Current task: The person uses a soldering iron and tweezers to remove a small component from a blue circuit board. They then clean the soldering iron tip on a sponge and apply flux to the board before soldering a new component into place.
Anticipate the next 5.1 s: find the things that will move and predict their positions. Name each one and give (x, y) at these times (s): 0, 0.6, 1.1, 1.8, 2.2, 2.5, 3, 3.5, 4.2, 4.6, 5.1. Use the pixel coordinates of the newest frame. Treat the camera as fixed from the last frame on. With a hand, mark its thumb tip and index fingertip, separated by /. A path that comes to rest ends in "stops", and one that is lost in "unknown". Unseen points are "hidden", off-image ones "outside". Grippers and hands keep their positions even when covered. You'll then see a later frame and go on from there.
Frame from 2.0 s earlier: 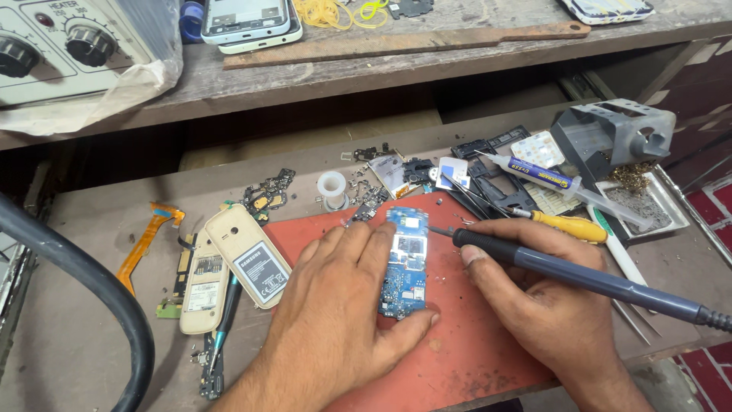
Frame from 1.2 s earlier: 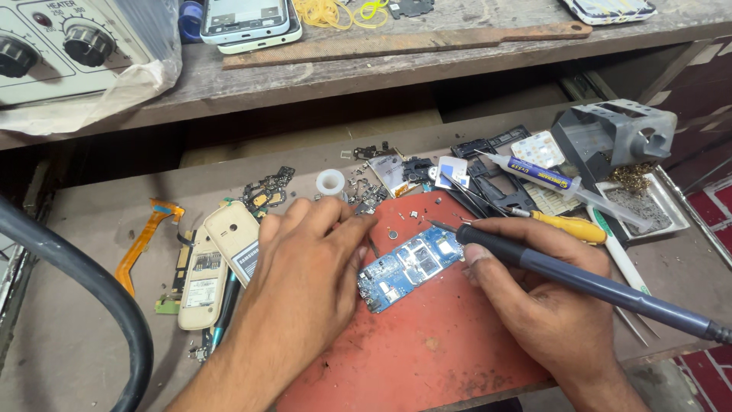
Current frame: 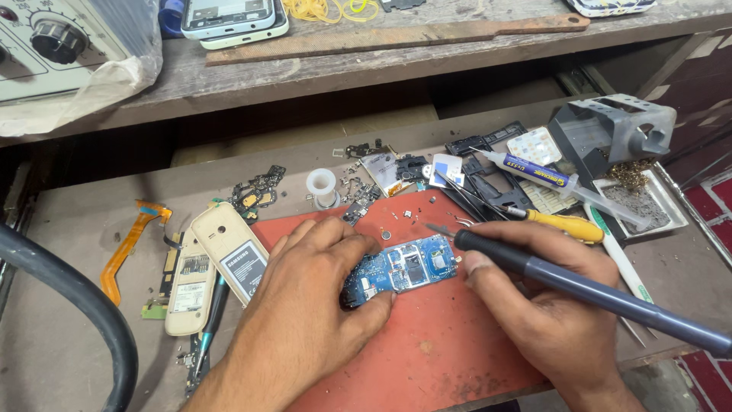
blue-grey soldering iron: (566, 278) (567, 272) (562, 271) (561, 273) (561, 272) (563, 272) (562, 272) (577, 264) (580, 266) stops
left hand: (385, 297)/(376, 250) (382, 294)/(372, 247) (381, 295)/(373, 249) (381, 296)/(372, 253) (382, 296)/(372, 251) (378, 298)/(370, 248) (381, 296)/(370, 250) (382, 298)/(373, 246) (369, 232)/(379, 212) (388, 268)/(378, 234) (387, 294)/(372, 243)
right hand: (474, 260)/(477, 231) (473, 261)/(474, 242) (468, 260)/(471, 245) (467, 264)/(470, 244) (467, 262)/(470, 245) (469, 259)/(472, 244) (468, 261)/(470, 245) (483, 247)/(479, 231) (484, 247)/(481, 229) (484, 248)/(483, 229) (488, 249)/(489, 228)

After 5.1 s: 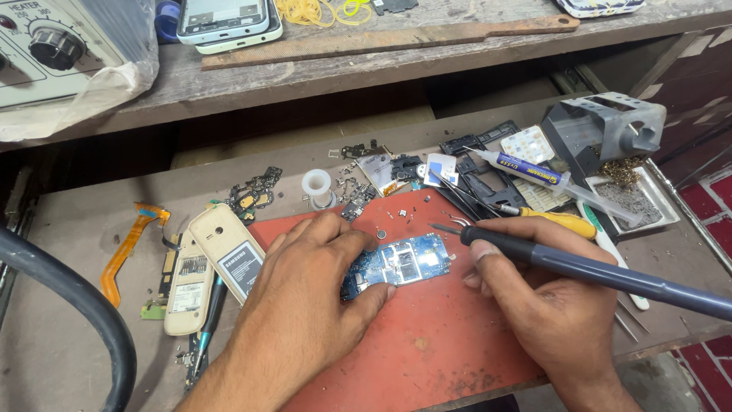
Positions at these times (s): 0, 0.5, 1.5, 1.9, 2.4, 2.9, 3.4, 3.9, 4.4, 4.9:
blue-grey soldering iron: (574, 267) (576, 267) (579, 269) (580, 270) (578, 270) (579, 269) (579, 269) (578, 270) (547, 266) (543, 267)
black plastic speaker housing: (405, 167) (405, 167) (413, 165) (406, 163) (406, 167) (404, 136) (394, 210) (414, 229) (434, 223) (430, 240)
left hand: (381, 293)/(366, 243) (383, 292)/(360, 251) (404, 181)/(409, 152) (396, 174)/(401, 147) (390, 179)/(398, 157) (390, 148)/(392, 134) (381, 216)/(408, 190) (398, 227)/(410, 218) (414, 236)/(411, 225) (410, 250)/(414, 238)
right hand: (481, 247)/(482, 227) (482, 249)/(484, 227) (483, 248)/(485, 226) (487, 248)/(486, 229) (486, 248)/(488, 226) (486, 248)/(489, 226) (486, 249)/(488, 226) (485, 250)/(486, 224) (459, 257)/(466, 208) (464, 248)/(467, 212)

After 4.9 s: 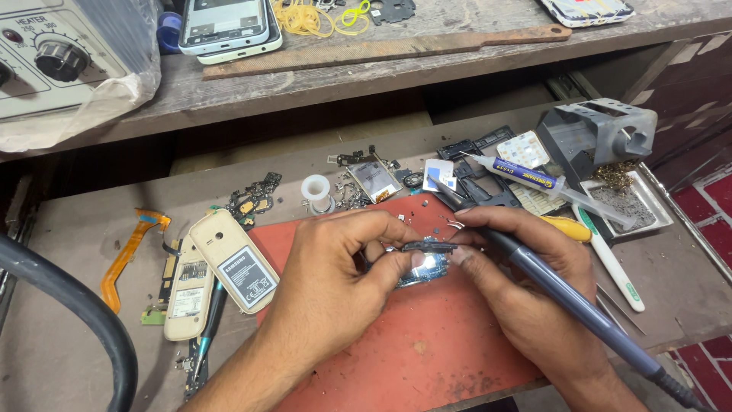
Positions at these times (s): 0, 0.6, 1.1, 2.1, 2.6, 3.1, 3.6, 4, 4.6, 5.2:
blue-grey soldering iron: (538, 271) (545, 271) (560, 270) (557, 280) (554, 279) (557, 281) (554, 273) (579, 270) (691, 272) outside
black plastic speaker housing: (427, 246) (436, 259) (452, 268) (439, 280) (437, 282) (436, 278) (439, 284) (409, 251) (423, 248) hidden
left hand: (407, 256)/(411, 244) (408, 280)/(416, 262) (411, 290)/(431, 268) (425, 280)/(430, 267) (425, 275)/(428, 267) (421, 270)/(425, 267) (426, 278)/(428, 273) (399, 250)/(404, 241) (417, 257)/(414, 240) (612, 140)/(621, 110)
right hand: (460, 254)/(463, 218) (465, 256)/(468, 217) (469, 255)/(477, 207) (472, 257)/(477, 215) (471, 256)/(476, 215) (469, 263)/(477, 219) (468, 257)/(473, 213) (500, 229)/(497, 204) (607, 230)/(600, 190) (725, 216)/(708, 208)

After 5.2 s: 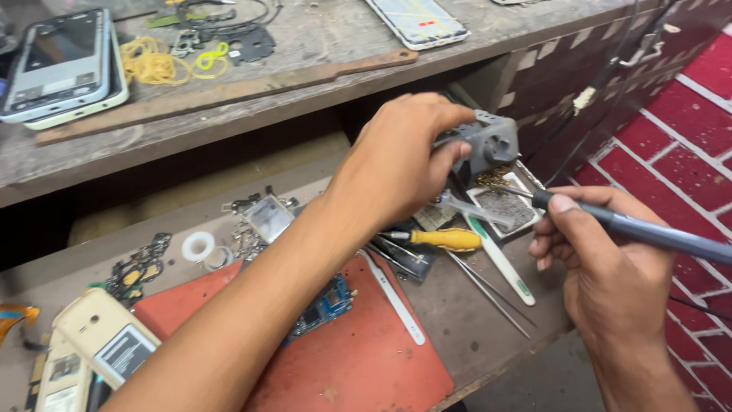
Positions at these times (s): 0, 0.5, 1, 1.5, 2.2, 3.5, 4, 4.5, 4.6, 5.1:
blue-grey soldering iron: (635, 228) (646, 205) (625, 206) (625, 202) (628, 198) (652, 207) (677, 234) (630, 247) (607, 255) (493, 248)
white plastic solder wire spool: (205, 251) (205, 251) (205, 251) (205, 251) (205, 251) (205, 251) (205, 251) (205, 251) (205, 251) (224, 241)
left hand: (465, 148)/(467, 120) (486, 136)/(482, 123) (498, 138)/(493, 127) (494, 136)/(492, 123) (494, 140)/(491, 126) (494, 140)/(490, 128) (492, 142)/(486, 133) (483, 127)/(487, 109) (463, 130)/(470, 109) (270, 232)/(274, 186)
right hand: (565, 201)/(554, 195) (584, 181)/(568, 180) (533, 177)/(539, 163) (546, 174)/(540, 180) (546, 177)/(536, 173) (592, 180)/(569, 182) (653, 206)/(607, 200) (598, 230)/(554, 209) (563, 237)/(525, 214) (422, 238)/(404, 224)

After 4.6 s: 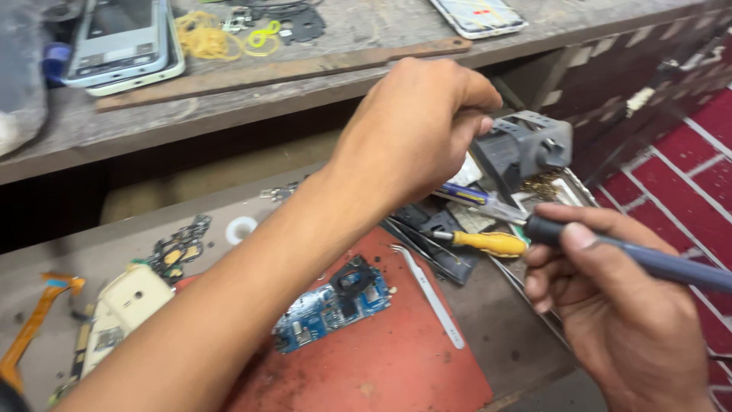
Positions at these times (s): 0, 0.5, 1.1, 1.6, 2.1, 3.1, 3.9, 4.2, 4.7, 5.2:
blue-grey soldering iron: (635, 256) (514, 246) (462, 223) (452, 219) (442, 260) (466, 237) (463, 226) (461, 226) stops
white plastic solder wire spool: (241, 231) (245, 228) (249, 224) (274, 235) (294, 249) (277, 222) (286, 232) (286, 232) (287, 232) (183, 220)
left hand: (485, 122)/(492, 101) (283, 224)/(288, 178) (248, 240)/(266, 188) (274, 249)/(277, 196) (296, 262)/(299, 212) (286, 258)/(271, 188) (293, 266)/(271, 183) (294, 266)/(265, 178) (294, 268)/(263, 179) (197, 236)/(190, 183)
right hand: (587, 237)/(546, 212) (439, 235)/(420, 219) (416, 214)/(397, 215) (411, 212)/(392, 217) (367, 249)/(362, 206) (429, 203)/(395, 177) (416, 230)/(407, 228) (414, 232)/(402, 226) (412, 232)/(400, 226) (410, 231)/(395, 223)

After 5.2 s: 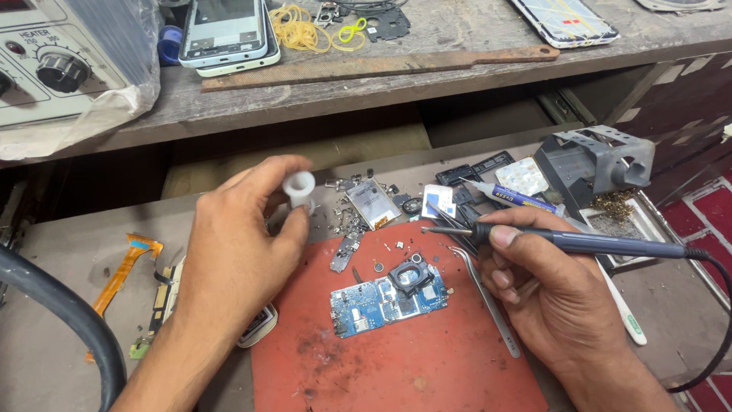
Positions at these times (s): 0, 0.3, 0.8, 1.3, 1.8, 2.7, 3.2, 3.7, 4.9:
blue-grey soldering iron: (560, 241) (560, 241) (560, 240) (560, 240) (580, 236) (651, 245) (619, 244) (612, 243) (599, 241)
black plastic speaker housing: (411, 276) (411, 276) (411, 276) (411, 276) (411, 276) (411, 276) (411, 276) (411, 276) (406, 296)
white plastic solder wire spool: (300, 192) (297, 199) (315, 214) (314, 212) (318, 216) stops
silver curved tweezers: (488, 302) (488, 302) (488, 302) (488, 302) (488, 302) (522, 339) (400, 239) (398, 246) (393, 283)
left hand: (302, 210)/(305, 159) (299, 214)/(295, 177) (313, 229)/(318, 193) (312, 234)/(323, 182) (302, 238)/(346, 183) (488, 312)/(495, 308) (390, 259)/(385, 243) (407, 296)/(392, 245) (397, 323)/(398, 275)
right hand: (506, 236)/(490, 226) (506, 235)/(488, 223) (505, 234)/(486, 222) (506, 234)/(486, 222) (528, 223)/(510, 213) (611, 207)/(586, 201) (578, 216)/(554, 201) (567, 220)/(544, 204) (551, 223)/(530, 208)

